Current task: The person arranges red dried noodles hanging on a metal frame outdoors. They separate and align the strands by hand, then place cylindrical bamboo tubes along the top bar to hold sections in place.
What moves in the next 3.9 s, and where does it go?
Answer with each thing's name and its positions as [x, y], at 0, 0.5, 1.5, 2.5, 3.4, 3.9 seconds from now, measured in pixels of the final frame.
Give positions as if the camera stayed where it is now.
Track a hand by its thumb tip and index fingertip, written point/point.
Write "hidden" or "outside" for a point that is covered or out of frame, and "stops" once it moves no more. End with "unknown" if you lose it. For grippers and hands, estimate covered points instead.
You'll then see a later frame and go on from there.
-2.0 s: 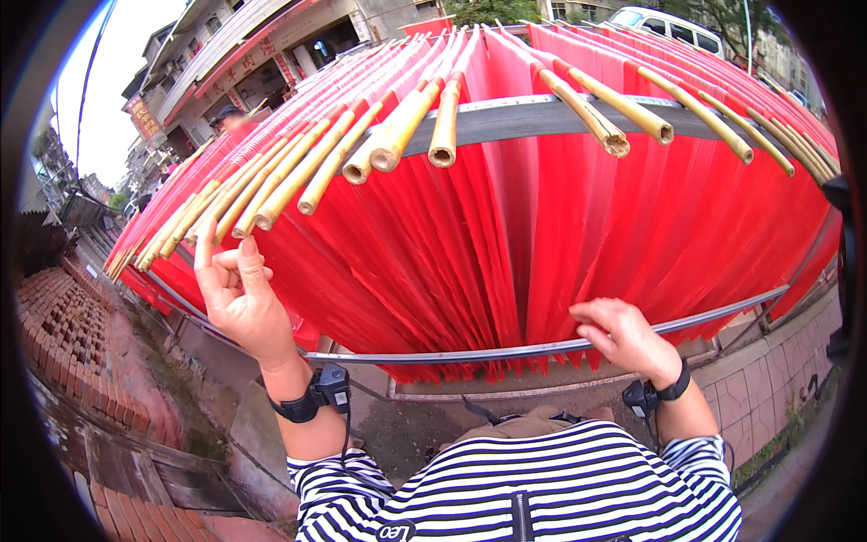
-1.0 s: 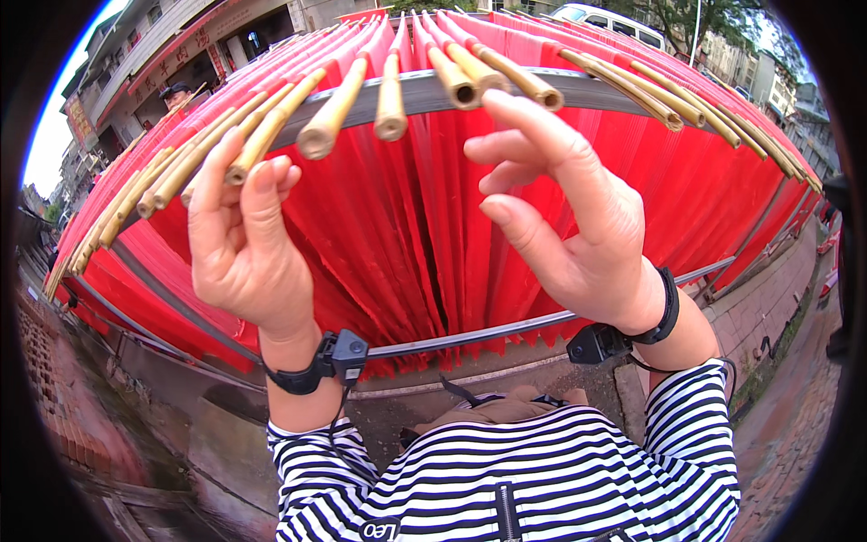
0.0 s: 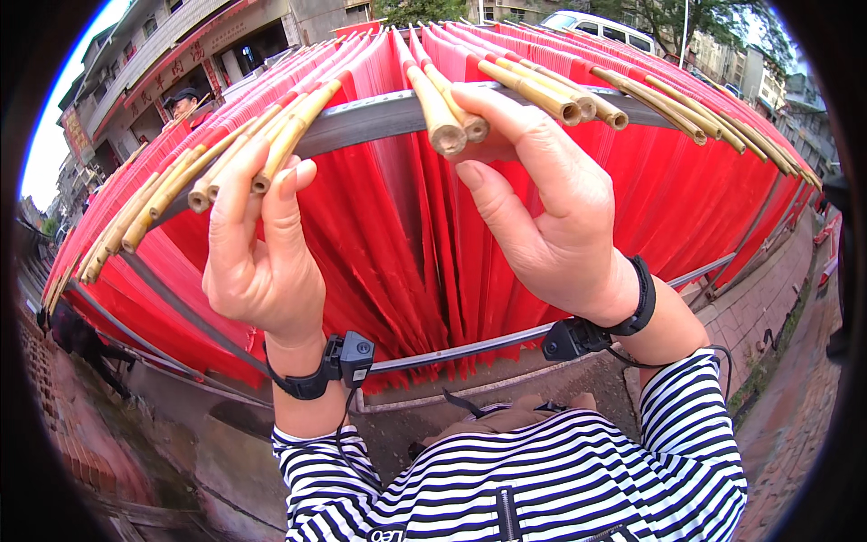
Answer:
bamboo pole with red noodles: [429, 103] [363, 112] [289, 137] stops
bamboo pole with red noodles: [451, 98] [389, 100] [321, 126] stops
bamboo pole with red noodles: [526, 89] [526, 89] [526, 89] [476, 88] [463, 92] [442, 93]
left hand: [271, 177]/[246, 142] [290, 182]/[254, 150] [545, 154]/[528, 80] [482, 122]/[466, 73] [466, 119]/[453, 75] [441, 117]/[418, 75]
right hand: [464, 169]/[460, 95] [366, 147]/[344, 106] [604, 157]/[614, 102] [592, 119]/[576, 87] [609, 121]/[592, 93] [609, 122]/[592, 91]

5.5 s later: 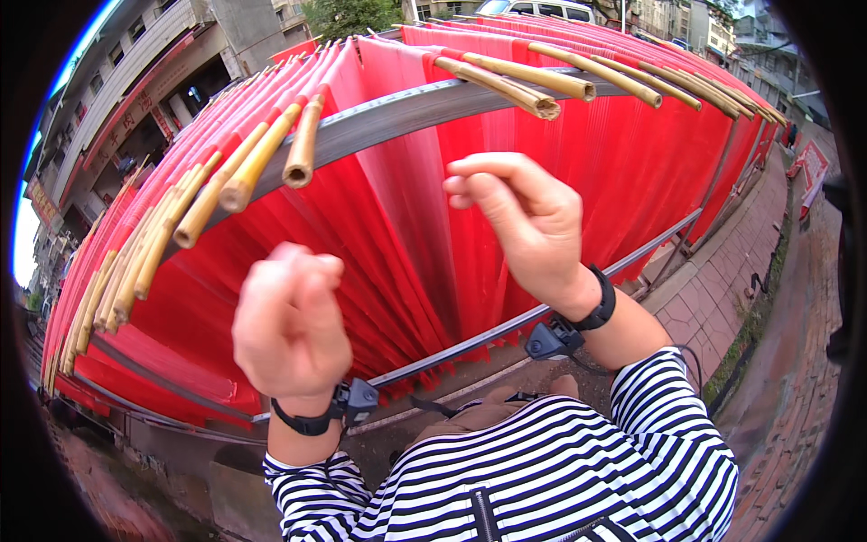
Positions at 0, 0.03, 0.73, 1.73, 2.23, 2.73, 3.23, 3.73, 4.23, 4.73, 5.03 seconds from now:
split-ended bamboo pole with red noodles: [496, 84] [496, 84] [496, 83] [368, 110] [359, 119] stops
bamboo pole with red noodles: [528, 73] [528, 73] [532, 72] [419, 89] stops
bamboo pole with red noodles: [599, 70] [599, 70] [599, 70] [599, 70] [599, 70] [599, 70] [584, 73] [471, 75] [431, 87] stops
left hand: [334, 275]/[302, 250] [361, 269]/[337, 245] [532, 126]/[522, 78] [383, 143]/[349, 104] [354, 168]/[313, 127] [383, 223]/[372, 199] [380, 254]/[376, 237] [322, 267]/[319, 252] [334, 253]/[334, 239] [414, 208]/[415, 196] [430, 211]/[430, 197]
right hand: [468, 177]/[455, 160] [490, 173]/[477, 154] [583, 129]/[587, 86] [453, 177]/[444, 93] [589, 156]/[577, 128] [657, 132]/[652, 106] [623, 117]/[615, 74] [502, 124]/[482, 68] [452, 150]/[438, 85] [675, 122]/[671, 98] [673, 104]/[661, 75]

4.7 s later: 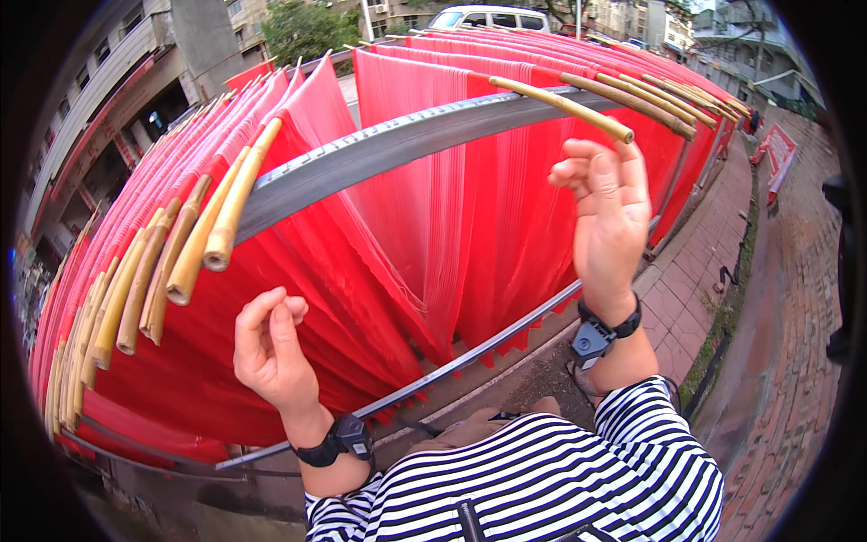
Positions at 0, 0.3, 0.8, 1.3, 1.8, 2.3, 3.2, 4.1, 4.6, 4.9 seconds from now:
thin bamboo pole with red noodles: [565, 104] [566, 105] [533, 111] [377, 139] [290, 168] [275, 176] stops
brown bamboo pole with red noodles: [631, 102] [631, 102] [631, 102] [631, 102] [631, 102] [631, 102] [625, 102] [420, 130] [317, 164] [308, 162]
left hand: [277, 305]/[276, 292] [293, 307]/[291, 292] [271, 330]/[269, 316] [236, 357]/[233, 344] [218, 373]/[216, 362] [238, 353]/[237, 340] unknown
right hand: [600, 157]/[597, 122] [596, 133]/[582, 93] [556, 134]/[537, 93] [383, 170]/[363, 121] [291, 204]/[276, 160] [399, 199]/[382, 166] [662, 124]/[651, 99] [407, 161]/[398, 121] [304, 194]/[288, 156] [331, 226]/[315, 161]

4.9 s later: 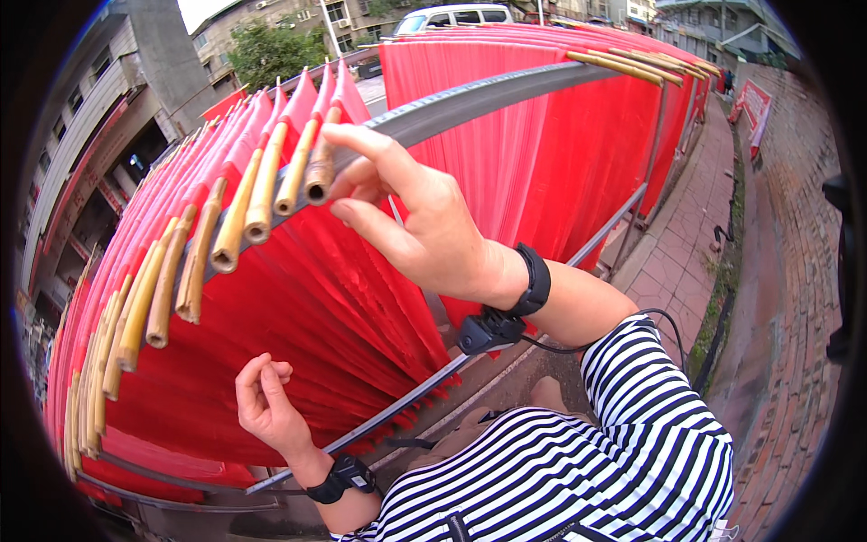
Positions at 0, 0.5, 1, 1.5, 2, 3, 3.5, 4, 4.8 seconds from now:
brown bamboo pole with red noodles: [324, 152] [296, 162] stops
bamboo pole with red noodles: [616, 66] [616, 66] [616, 66] [611, 71] [547, 65] [361, 112] stops
left hand: [266, 366]/[266, 353] [418, 258]/[424, 243] [622, 104]/[631, 81] [632, 85]/[639, 73] [571, 80]/[574, 57] [365, 132]/[334, 109] [364, 133]/[337, 108] [365, 135]/[339, 108] [358, 140]/[330, 113]
right hand: [353, 207]/[334, 147] [591, 241]/[581, 241] [634, 239]/[626, 242] [639, 247]/[631, 249] [617, 240]/[608, 242] [589, 235]/[579, 239] [604, 214]/[593, 216] [655, 132]/[642, 126] [664, 78]/[651, 70]

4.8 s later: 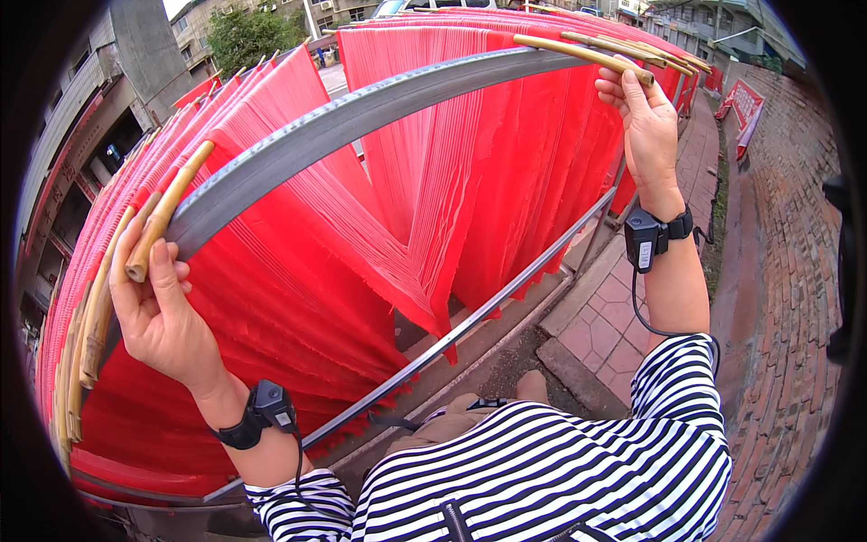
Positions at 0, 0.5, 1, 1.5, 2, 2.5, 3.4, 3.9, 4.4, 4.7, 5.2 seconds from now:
bamboo pole with red noodles: [169, 203] [172, 202] [168, 206] [162, 205] [168, 203] [170, 204] [171, 208] [184, 166] stops
bamboo pole with red noodles: [585, 56] [520, 54] [434, 69] [342, 96] [288, 120] [255, 147] [213, 149] stops
bamboo pole with red noodles: hidden hidden hidden hidden hidden hidden [610, 48] [610, 48] [603, 45] [568, 35] [504, 24]
left hand: [157, 250]/[133, 222] [156, 244]/[137, 214] [164, 236]/[143, 207] [171, 231]/[146, 202] [183, 226]/[158, 200] [185, 224]/[161, 194] [145, 270]/[110, 249] [204, 340]/[166, 329] [226, 348]/[219, 331] [223, 353]/[218, 336] [214, 367]/[211, 352]
right hand: [629, 74]/[611, 62] [554, 76]/[538, 45] [452, 98]/[442, 49] [339, 130]/[344, 88] [275, 160]/[275, 113] [240, 183]/[244, 135] [591, 99]/[572, 91] [642, 71]/[632, 59] [634, 54]/[617, 41] [598, 47]/[577, 29] [508, 40]/[497, 17]

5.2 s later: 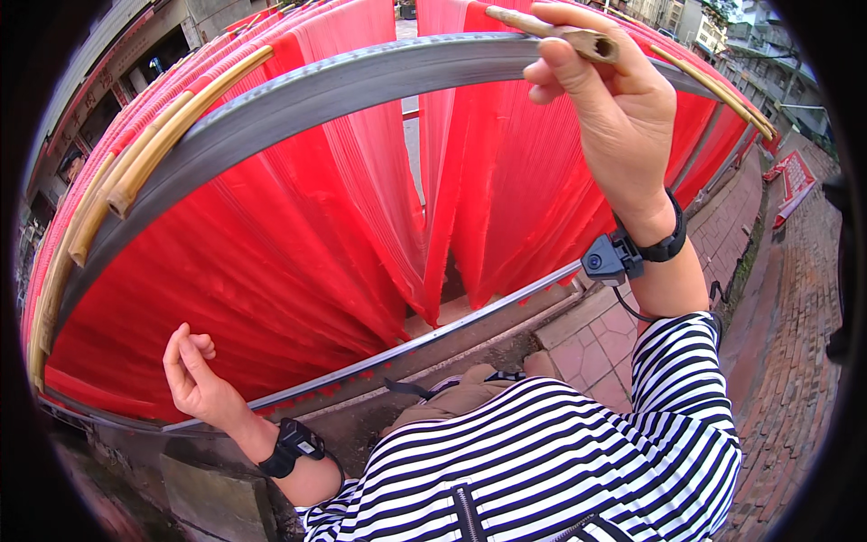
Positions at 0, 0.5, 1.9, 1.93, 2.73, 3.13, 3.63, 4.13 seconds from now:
bamboo pole with red noodles: [549, 30] [440, 7] outside outside outside outside outside outside
bamboo pole with red noodles: hidden [715, 76] [715, 76] [715, 76] [706, 70] [695, 64] [653, 28] [567, 1]
left hand: [183, 340]/[183, 323] [181, 345]/[181, 329] [190, 322]/[193, 302] [192, 321]/[192, 298] [198, 90]/[130, 42] [157, 92]/[146, 41] [210, 4]/outside outside
right hand: [550, 53]/[544, 18] [425, 32]/outside [674, 96]/[662, 80] [696, 102]/[683, 85] [746, 95]/[732, 80] [738, 86]/[723, 66] [705, 45]/[681, 15] outside

